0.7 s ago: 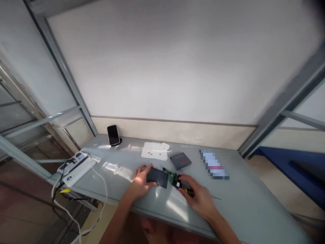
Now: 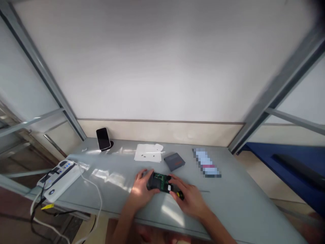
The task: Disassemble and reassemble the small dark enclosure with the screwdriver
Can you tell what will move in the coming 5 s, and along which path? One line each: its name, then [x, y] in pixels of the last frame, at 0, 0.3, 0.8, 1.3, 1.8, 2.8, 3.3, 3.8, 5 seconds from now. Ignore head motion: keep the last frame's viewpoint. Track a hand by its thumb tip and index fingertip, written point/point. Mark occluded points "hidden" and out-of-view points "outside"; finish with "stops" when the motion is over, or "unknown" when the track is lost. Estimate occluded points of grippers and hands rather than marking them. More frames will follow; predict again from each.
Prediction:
black and yellow screwdriver: [181, 195] [180, 196] [181, 196] [182, 196] [182, 197] [183, 195] [184, 194] [200, 173] [169, 155]
left hand: [156, 190]/[152, 170] [155, 190]/[152, 170] [155, 191]/[153, 171] [156, 192]/[153, 172] [156, 192]/[155, 173] [189, 243]/[188, 226] unknown
right hand: [173, 192]/[169, 184] [173, 193]/[168, 184] [174, 194]/[168, 185] [175, 193]/[168, 185] [174, 193]/[168, 185] [176, 191]/[170, 182] [177, 189]/[172, 182] [194, 163]/[190, 163] [170, 155]/[170, 154]

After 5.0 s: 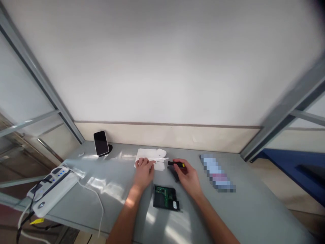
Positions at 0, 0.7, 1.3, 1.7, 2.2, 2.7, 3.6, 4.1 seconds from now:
black and yellow screwdriver: [173, 163] [176, 164] [178, 163] [179, 163] [173, 165] [174, 163] [176, 163] [182, 162]
left hand: [152, 165]/[156, 162] [155, 164]/[156, 164] [157, 165]/[157, 167] [156, 165]/[157, 167] [151, 166]/[154, 164] [153, 166]/[155, 163] [156, 164]/[157, 166] [162, 168]/[163, 166]
right hand: [174, 164]/[174, 162] [179, 162]/[180, 161] [181, 162]/[182, 161] [182, 161]/[182, 160] [174, 165]/[173, 163] [176, 162]/[175, 161] [179, 162]/[179, 161] [188, 158]/[189, 156]

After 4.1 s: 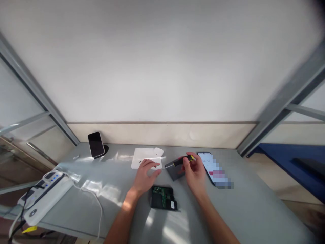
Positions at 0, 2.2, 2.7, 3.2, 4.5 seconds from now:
black and yellow screwdriver: [179, 162] [173, 183] [175, 178] [177, 180] [170, 183]
left hand: [159, 168]/[160, 166] [171, 185]/[169, 186] [169, 180]/[169, 180] [169, 179]/[168, 177] [164, 178]/[162, 184]
right hand: [185, 158]/[186, 155] [168, 186]/[169, 183] [171, 178]/[172, 177] [172, 180]/[173, 182] [168, 187]/[167, 188]

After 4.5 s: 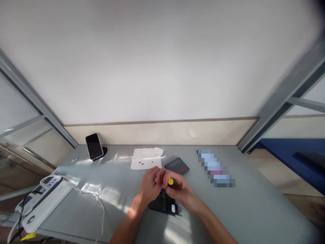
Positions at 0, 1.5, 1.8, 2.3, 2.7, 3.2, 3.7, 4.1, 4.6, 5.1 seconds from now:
black and yellow screwdriver: [170, 184] [174, 167] [174, 162] [167, 162] [171, 161] [173, 161] [175, 160] stops
left hand: [164, 178]/[163, 184] [162, 168]/[165, 177] [144, 160]/[150, 167] [144, 160]/[148, 164] [152, 163]/[153, 161] [153, 163]/[155, 161] [153, 163]/[154, 163] [154, 164]/[155, 164] [154, 165]/[155, 166] [155, 165]/[156, 167]
right hand: [167, 189]/[167, 189] [172, 166]/[169, 166] [179, 160]/[177, 158] [171, 163]/[171, 161] [178, 159]/[177, 158] [181, 158]/[179, 157] [183, 157]/[181, 157] stops

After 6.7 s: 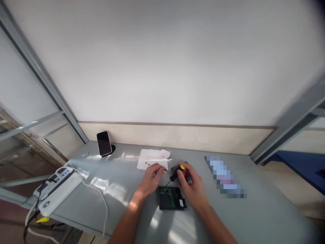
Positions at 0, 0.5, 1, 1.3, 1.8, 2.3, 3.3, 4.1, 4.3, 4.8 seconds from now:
dark enclosure lid with red lettering: [178, 171] [178, 171] [178, 171] [178, 171] [178, 171] [178, 171] [178, 171] [179, 176] [181, 179] [183, 188]
black and yellow screwdriver: [175, 174] [171, 175] [163, 174] [164, 176] [164, 174] [164, 174] [164, 176] [186, 171] [189, 174] [190, 182]
left hand: [163, 167]/[168, 172] [164, 168]/[167, 172] [163, 174]/[165, 175] [162, 171]/[167, 175] [163, 175]/[166, 173] [164, 175]/[167, 173] [165, 178]/[163, 180] [162, 212]/[161, 186] stops
right hand: [178, 170]/[177, 165] [174, 171]/[170, 166] [157, 172]/[162, 169] [163, 169]/[161, 171] [164, 168]/[162, 167] [166, 168]/[163, 167] [166, 168]/[160, 170] [187, 180]/[177, 163] [190, 186]/[178, 166] [190, 195]/[178, 178]

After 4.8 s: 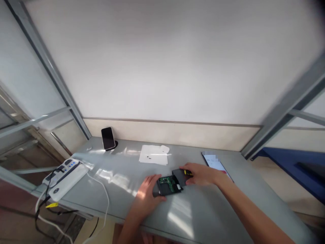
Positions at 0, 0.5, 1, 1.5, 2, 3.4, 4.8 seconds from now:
dark enclosure base tray: [167, 186] [165, 188] [160, 191] [160, 189] [166, 188] [169, 186] [169, 186]
green circuit board: [170, 184] [163, 184] hidden hidden hidden hidden hidden
dark enclosure lid with red lettering: [181, 176] [176, 184] [169, 187] [167, 186] [170, 185] stops
black and yellow screwdriver: [188, 174] [183, 180] [177, 183] [175, 185] [187, 161] [169, 160] [167, 161]
right hand: [188, 184]/[177, 171] [184, 196]/[172, 178] [177, 200]/[164, 178] [173, 197]/[163, 179] [187, 154]/[182, 153] [171, 158]/[169, 157] [168, 161]/[166, 159]

